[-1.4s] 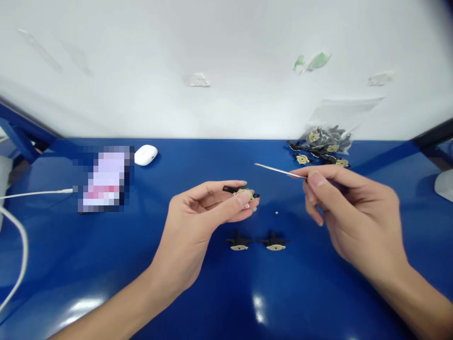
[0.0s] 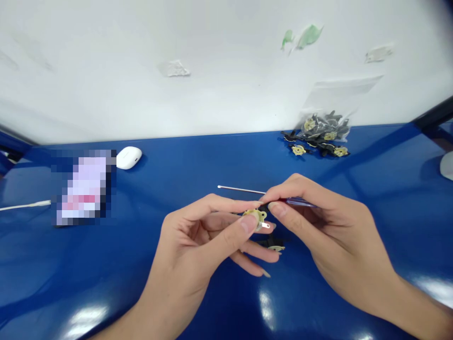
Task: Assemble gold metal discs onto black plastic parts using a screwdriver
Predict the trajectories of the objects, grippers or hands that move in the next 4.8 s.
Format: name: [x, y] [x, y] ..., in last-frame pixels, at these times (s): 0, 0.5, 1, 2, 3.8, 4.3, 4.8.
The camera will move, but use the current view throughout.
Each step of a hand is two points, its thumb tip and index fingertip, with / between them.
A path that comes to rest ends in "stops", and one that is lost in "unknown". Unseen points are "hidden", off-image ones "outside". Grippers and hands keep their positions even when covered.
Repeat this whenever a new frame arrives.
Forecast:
screwdriver with red and purple handle: [269, 195] [317, 165] [317, 174] [324, 184] [382, 227] [356, 240] [334, 250]
black plastic part with gold disc: [253, 215] [253, 209] [250, 207] [247, 205] [244, 209] [249, 215] [250, 216]
left hand: [264, 216]/[266, 210] [267, 213]/[269, 207] [257, 212]/[252, 198] [271, 233]/[270, 214] [253, 218]/[241, 166] [264, 221]/[252, 195] [266, 226]/[256, 201]
right hand: [270, 206]/[262, 212] [321, 162]/[317, 161] [311, 154]/[309, 177] [336, 152]/[329, 180] [392, 201]/[376, 226] unknown

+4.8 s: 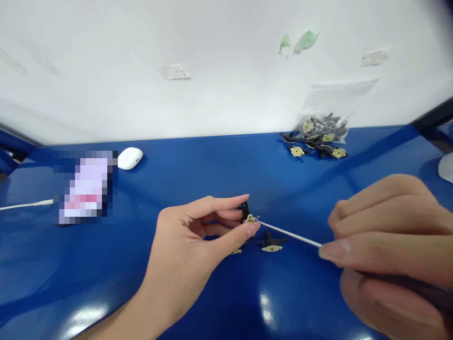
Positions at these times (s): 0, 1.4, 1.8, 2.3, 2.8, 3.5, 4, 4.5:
screwdriver with red and purple handle: [327, 248] hidden [306, 196] [300, 195] [296, 197] [299, 196] [297, 197] [295, 174]
black plastic part with gold disc: [248, 216] [226, 209] [227, 209] [225, 209] [222, 210] [225, 216] [221, 211] [228, 205]
left hand: [264, 225]/[254, 201] [249, 214]/[224, 208] [253, 220]/[229, 207] [252, 221]/[226, 211] [250, 219]/[223, 213] [255, 227]/[230, 218] [252, 219]/[229, 210] [234, 190]/[244, 178]

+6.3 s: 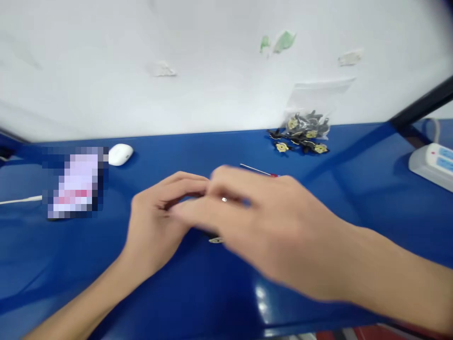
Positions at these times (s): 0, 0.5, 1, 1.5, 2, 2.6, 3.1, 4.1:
black plastic part with gold disc: hidden [249, 190] [248, 199] stops
left hand: [219, 196]/[219, 192] [223, 204]/[222, 191] [222, 210]/[226, 195] [221, 209]/[224, 198] [223, 208]/[224, 192] [217, 210]/[224, 196] stops
right hand: [234, 233]/[201, 236] [246, 197]/[243, 192] [250, 204]/[242, 198] [252, 203]/[243, 200] [252, 205]/[246, 195] [247, 204]/[243, 197] [249, 205]/[251, 202] [247, 206]/[249, 201]

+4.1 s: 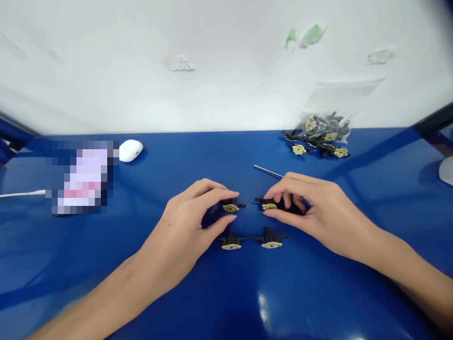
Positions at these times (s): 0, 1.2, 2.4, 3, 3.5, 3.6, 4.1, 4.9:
screwdriver with red and purple handle: [275, 174] [275, 174] [275, 174] [275, 174] [275, 174] [275, 174] [296, 169] [293, 168]
black plastic part with gold disc: [231, 243] [231, 243] [231, 243] [232, 235] stops
black plastic part with gold disc: [270, 241] [270, 241] [270, 241] [268, 232] stops
left hand: [235, 213]/[242, 200] [233, 207]/[239, 205] [241, 258]/[239, 235] [235, 235]/[237, 233] [247, 241]/[249, 214] [247, 246]/[253, 219] [244, 280]/[273, 242] [181, 257]/[160, 258]
right hand: [267, 211]/[268, 206] [269, 210]/[264, 205] [280, 244]/[271, 221] [273, 237]/[264, 231] [290, 193]/[280, 190] [297, 178]/[287, 174] [298, 174]/[292, 174] [294, 175]/[285, 172]

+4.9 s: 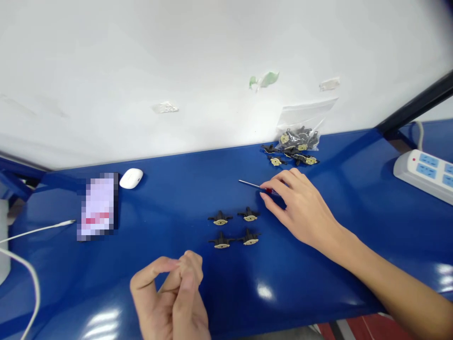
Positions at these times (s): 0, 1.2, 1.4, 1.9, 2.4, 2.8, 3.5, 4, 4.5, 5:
screwdriver with red and purple handle: [265, 189] [266, 192] [265, 193] [265, 192] [263, 192] [264, 192] [266, 191] [266, 190] [264, 189] [278, 177]
black plastic part with gold disc: [250, 238] [250, 238] [250, 238] [250, 238] [250, 238] [250, 238] [250, 238] [254, 242] [255, 248] [254, 253]
left hand: [185, 270]/[172, 273] [194, 274]/[168, 282] [197, 274]/[172, 277] [195, 278]/[172, 276] [191, 277]/[173, 281] [191, 273]/[177, 278] [242, 251]/[257, 238] [236, 260]/[260, 246] [241, 265]/[255, 250] [246, 273]/[265, 260]
right hand: [266, 194]/[261, 191] [264, 200]/[266, 190] [264, 200]/[266, 189] [263, 200]/[265, 189] [262, 202]/[262, 188] [261, 202]/[262, 187] [264, 202]/[264, 185] [268, 200]/[263, 183] [270, 195]/[262, 186] [292, 171]/[284, 179]

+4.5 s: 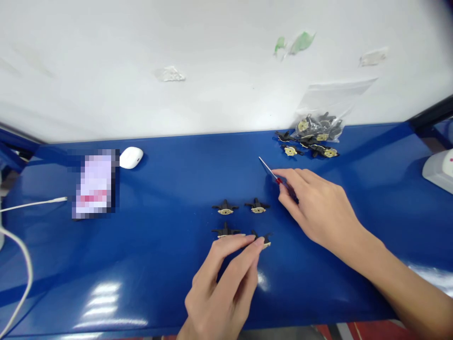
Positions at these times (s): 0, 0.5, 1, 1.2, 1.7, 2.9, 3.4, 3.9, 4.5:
screwdriver with red and purple handle: [276, 178] [301, 163] [301, 217] [288, 223] [286, 224] [288, 227] [290, 229] stops
black plastic part with gold disc: [263, 242] [260, 247] [257, 252] stops
left hand: [246, 259]/[266, 246] [252, 268]/[276, 256] [256, 255]/[267, 246] [256, 256]/[263, 240] [256, 255]/[262, 237] [254, 253]/[265, 241] [255, 253]/[266, 241] [254, 253]/[264, 242] [257, 257]/[266, 244]
right hand: [283, 185]/[274, 176] [322, 157]/[310, 166] [303, 190]/[296, 215] [284, 208]/[283, 222] [282, 211]/[282, 225] [280, 209]/[276, 212] [289, 220]/[277, 218] [286, 214]/[274, 200] [291, 212]/[280, 204]

